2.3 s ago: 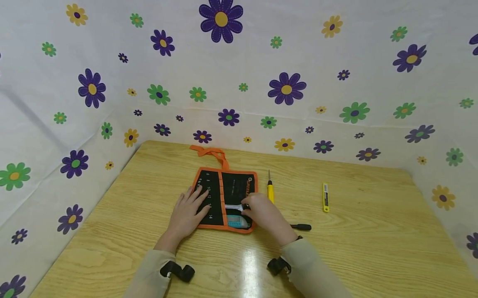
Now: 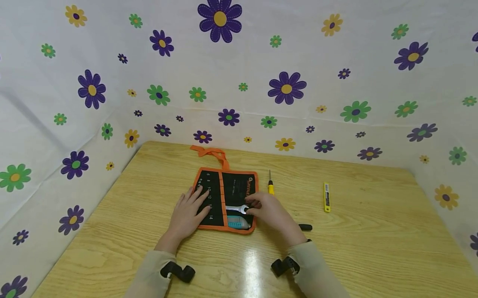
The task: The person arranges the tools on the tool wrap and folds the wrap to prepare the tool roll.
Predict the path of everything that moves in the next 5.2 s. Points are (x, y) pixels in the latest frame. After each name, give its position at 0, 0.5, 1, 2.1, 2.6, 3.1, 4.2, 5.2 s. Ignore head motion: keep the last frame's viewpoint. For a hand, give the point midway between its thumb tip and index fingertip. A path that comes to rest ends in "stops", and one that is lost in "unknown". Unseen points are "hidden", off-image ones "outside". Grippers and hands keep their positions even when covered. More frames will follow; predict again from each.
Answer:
yellow-handled screwdriver: (271, 189) (271, 189) (270, 191) (272, 191) (259, 191) (251, 198) (240, 199) (231, 199)
right hand: (247, 204) (264, 190) (271, 181) (271, 186) (260, 192) (251, 198) (239, 197) (231, 198)

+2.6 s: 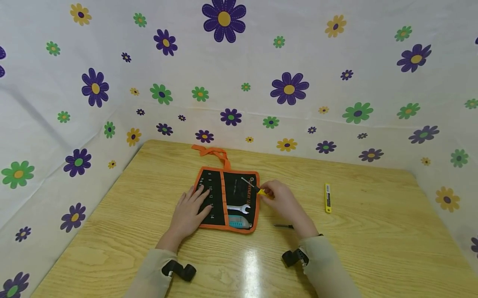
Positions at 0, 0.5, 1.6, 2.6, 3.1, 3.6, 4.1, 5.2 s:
yellow-handled screwdriver: (261, 191) (253, 198) (241, 199) (233, 199) stops
right hand: (261, 192) (253, 198) (240, 197) (232, 197) (231, 197) (229, 196) (227, 195) (237, 196)

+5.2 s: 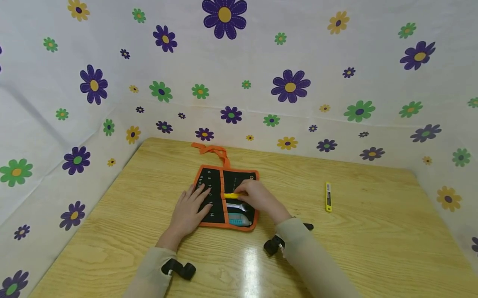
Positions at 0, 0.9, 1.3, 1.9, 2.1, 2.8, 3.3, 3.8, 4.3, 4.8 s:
black screwdriver: (308, 226) (308, 226) (308, 226) (308, 226) (308, 226) (308, 226) (295, 226) (288, 212) (266, 192) (249, 186)
right hand: (237, 195) (231, 195) (229, 194) (250, 200) (258, 206) (296, 223) (302, 227) (294, 212) (271, 193) (253, 185)

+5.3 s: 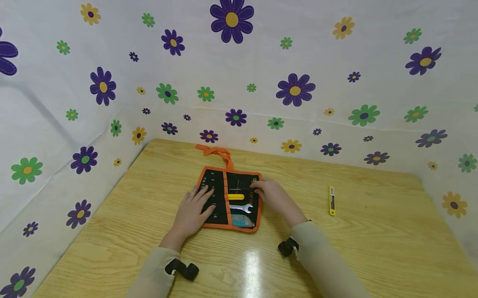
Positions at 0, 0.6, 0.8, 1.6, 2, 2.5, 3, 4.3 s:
black screwdriver: (249, 190) (243, 189) (240, 189) (235, 191) stops
right hand: (253, 188) (250, 189) (247, 189) (239, 189) (237, 188) (232, 188) (232, 190) (249, 191)

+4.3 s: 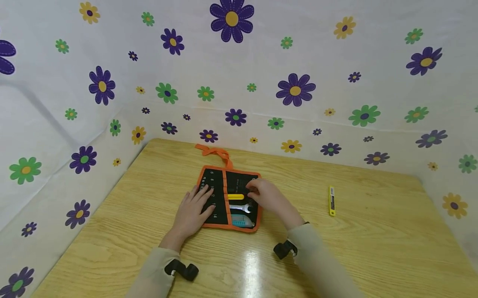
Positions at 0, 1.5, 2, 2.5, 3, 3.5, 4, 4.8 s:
yellow utility knife: (332, 201) (332, 198) (331, 199) (326, 197) (322, 194) (313, 191) (297, 189) (258, 185)
right hand: (248, 191) (326, 199) (329, 201) (329, 200) (327, 194) (319, 188) (306, 185) (269, 180)

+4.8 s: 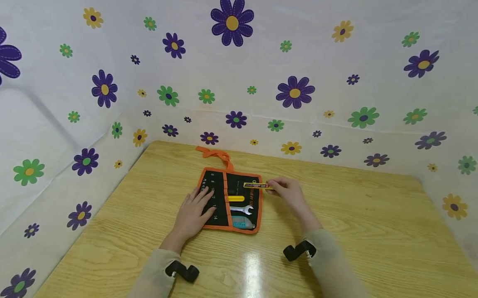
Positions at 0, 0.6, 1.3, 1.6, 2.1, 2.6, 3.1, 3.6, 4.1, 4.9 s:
yellow utility knife: (258, 186) (242, 183) (242, 184) (241, 185) (240, 184) (240, 185) (237, 186) (233, 184) (235, 185) (231, 184)
right hand: (269, 181) (251, 178) (250, 182) (249, 182) (248, 182) (253, 183) (246, 183) (235, 183) (244, 184) (233, 183)

